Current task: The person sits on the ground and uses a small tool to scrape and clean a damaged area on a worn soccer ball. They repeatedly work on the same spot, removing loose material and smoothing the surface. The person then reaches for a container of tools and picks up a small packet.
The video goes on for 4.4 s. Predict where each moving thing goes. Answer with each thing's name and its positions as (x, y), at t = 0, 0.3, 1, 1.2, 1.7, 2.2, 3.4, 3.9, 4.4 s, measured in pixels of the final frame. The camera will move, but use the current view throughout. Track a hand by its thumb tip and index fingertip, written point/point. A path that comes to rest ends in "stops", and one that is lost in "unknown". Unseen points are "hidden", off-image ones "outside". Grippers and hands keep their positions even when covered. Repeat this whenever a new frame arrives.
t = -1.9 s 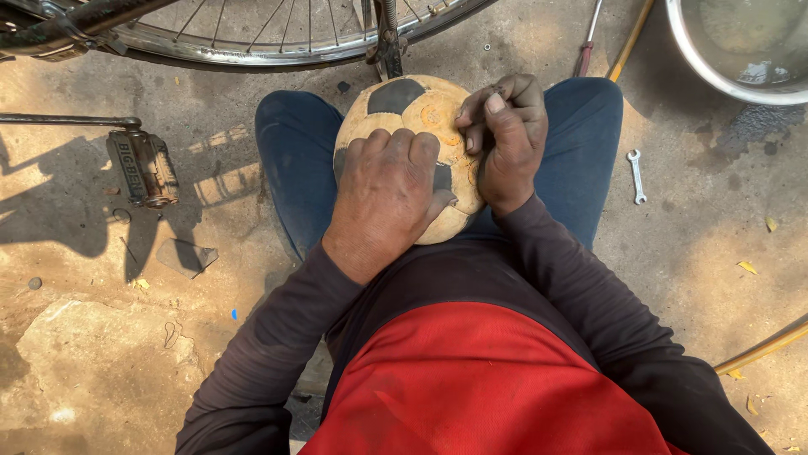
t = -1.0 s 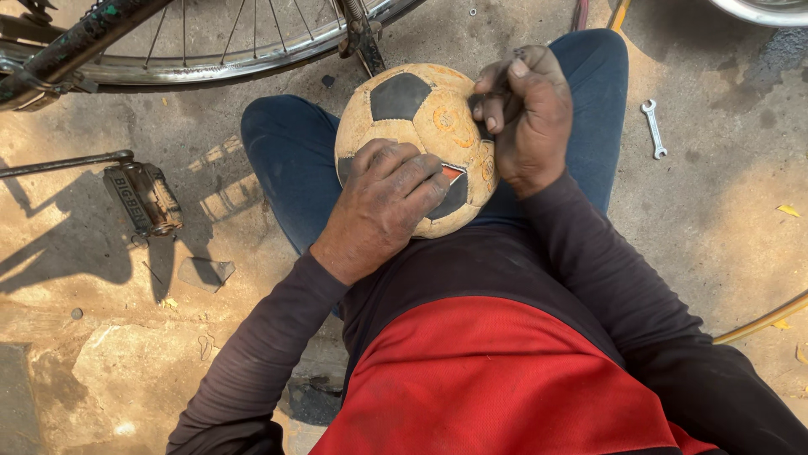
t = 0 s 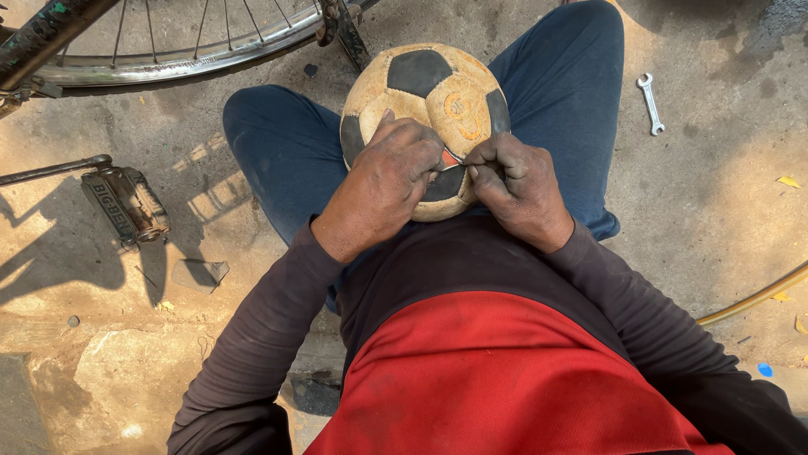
worn soccer ball: (424, 131) (421, 131) (418, 130) (418, 130) (421, 127) (421, 128) (420, 129) (415, 118) (422, 100)
razor blade: (463, 163) (458, 162) (453, 160) (452, 161) (456, 158) (455, 157) (454, 158) (451, 152) (435, 139)
left hand: (430, 179)/(434, 170) (422, 180)/(430, 171) (415, 180)/(422, 171) (415, 180)/(419, 177) (433, 172)/(437, 152) (433, 175)/(439, 162) (421, 181)/(422, 178) (425, 176)/(434, 165) (410, 144)/(411, 135)
right hand: (479, 167)/(475, 165) (474, 166)/(468, 164) (468, 164)/(466, 161) (466, 167)/(465, 162) (472, 165)/(468, 162) (469, 165)/(468, 159) (469, 164)/(468, 156) (466, 159)/(464, 150) (446, 146)/(445, 140)

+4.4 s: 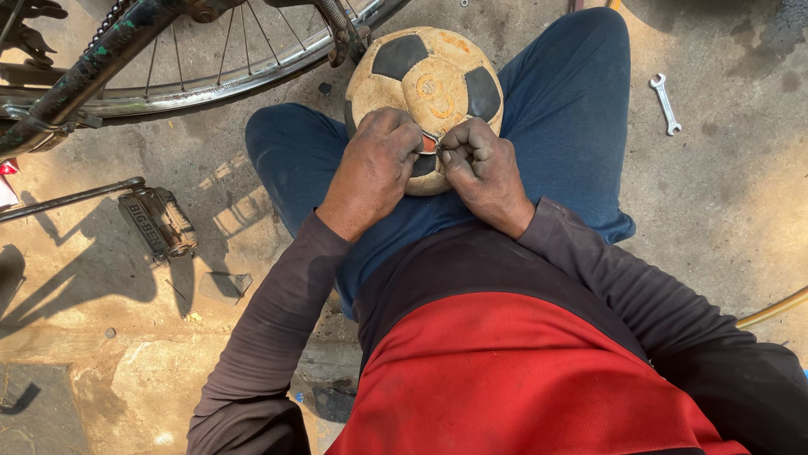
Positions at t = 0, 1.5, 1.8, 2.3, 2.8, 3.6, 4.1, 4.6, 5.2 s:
worn soccer ball: (424, 111) (418, 113) (419, 113) (416, 114) (414, 115) (413, 114) (412, 112) (413, 112) (394, 119)
razor blade: (439, 148) (443, 141) (431, 155) hidden hidden hidden (448, 148) (685, 147) (673, 157)
left hand: (415, 154)/(415, 145) (419, 166)/(420, 148) (407, 166)/(415, 152) (405, 167)/(406, 162) (391, 173)/(393, 164) (382, 176)/(384, 167) (383, 168)/(381, 164) (406, 175)/(403, 153) (401, 191)/(383, 165)
right hand: (450, 154)/(449, 148) (453, 144)/(452, 135) (446, 154)/(442, 151) (436, 169)/(433, 166) (433, 171)/(427, 169) (424, 178)/(417, 175) (455, 145)/(458, 132) (706, 125)/(737, 117) (349, 116)/(350, 59)

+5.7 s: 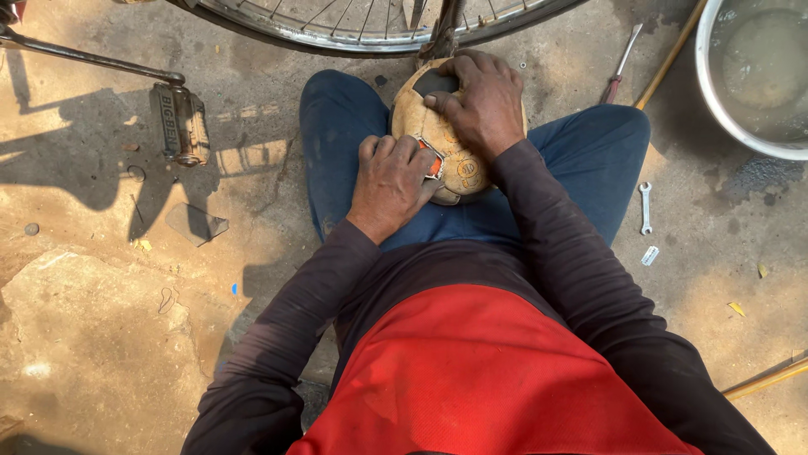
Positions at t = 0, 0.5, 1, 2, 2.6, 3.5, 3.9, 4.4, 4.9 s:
worn soccer ball: (457, 130) (455, 133) (458, 130) (482, 130) (507, 175) (514, 178) (516, 174) (510, 168) (520, 141)
left hand: (438, 185)/(429, 157) (436, 197)/(423, 157) (443, 184)/(428, 162) (472, 111)/(479, 77) (570, 132)/(554, 114) (591, 121)/(559, 122) (577, 116)/(553, 113) (565, 103)/(556, 91) (539, 50)/(530, 2)
right hand: (427, 103)/(444, 71) (424, 101)/(444, 70) (428, 99)/(448, 66) (474, 173)/(480, 166) (537, 206)/(560, 198) (557, 227)/(578, 222) (519, 228)/(563, 194) (608, 153)/(611, 148) outside

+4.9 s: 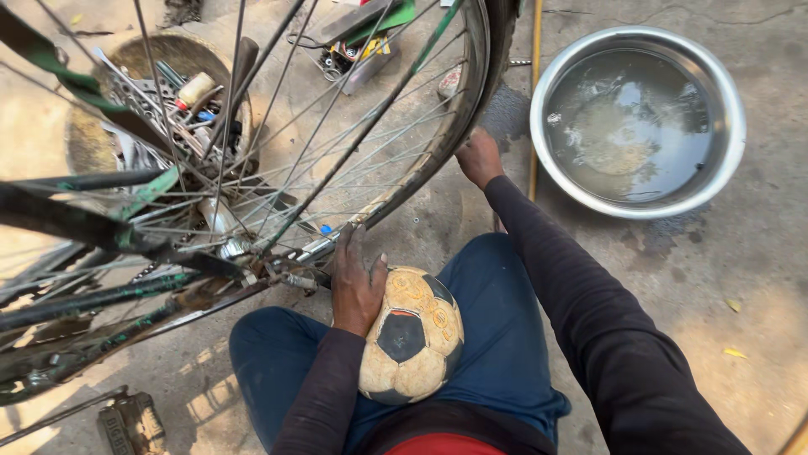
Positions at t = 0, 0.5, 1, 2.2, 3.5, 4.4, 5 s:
worn soccer ball: (404, 335) (405, 313) (406, 291) (406, 347) (409, 395) (407, 387) (415, 446)
clear plastic tool container: (357, 48) hidden hidden (503, 216) (516, 246) stops
sandpaper-wrapped block: (360, 19) hidden hidden (553, 228) (563, 286) (687, 359) (691, 422)
yellow glue tube with red cap: hidden hidden hidden (576, 228) (580, 260) (641, 347) (658, 382)
yellow OMNI packet: (367, 49) hidden hidden (521, 257) (555, 333) stops
left hand: (385, 252)/(360, 220) (396, 235)/(372, 202) (392, 241)/(374, 215) (429, 255)/(411, 232) (415, 353)/(396, 321) (418, 345)/(397, 316) (433, 427)/(400, 371)
right hand: (434, 124)/(441, 125) (382, 78)/(388, 24) (405, 51)/(413, 25) (481, 220)/(471, 208) (556, 273)/(588, 235) (688, 351)/(686, 343) (572, 326)/(586, 301)

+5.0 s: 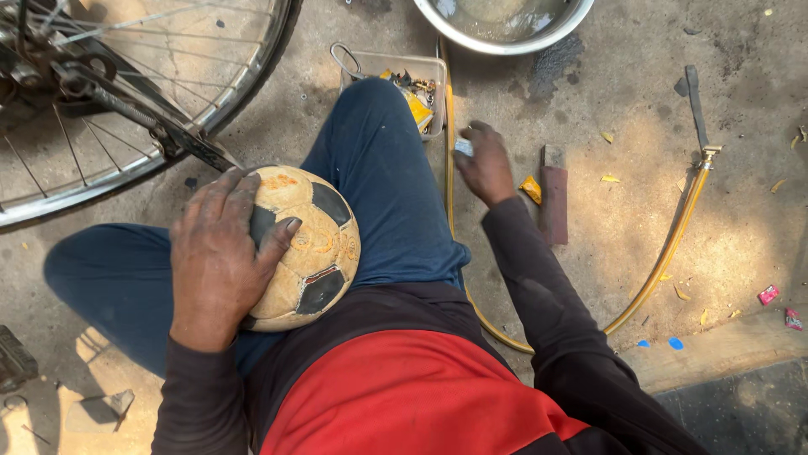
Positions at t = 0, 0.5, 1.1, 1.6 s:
worn soccer ball: (280, 248) (236, 262) (230, 241) (221, 238)
clear plastic tool container: (398, 91) (398, 91) (483, 167) (474, 168)
yellow OMNI packet: (414, 104) (414, 104) (463, 118) (526, 124)
left hand: (295, 224)/(252, 177) (232, 251)/(182, 216) (211, 225)/(175, 197) (198, 217)/(163, 197)
right hand: (446, 144)/(457, 118) (452, 171)/(453, 163) (454, 187)/(502, 155) (602, 173)/(603, 156)

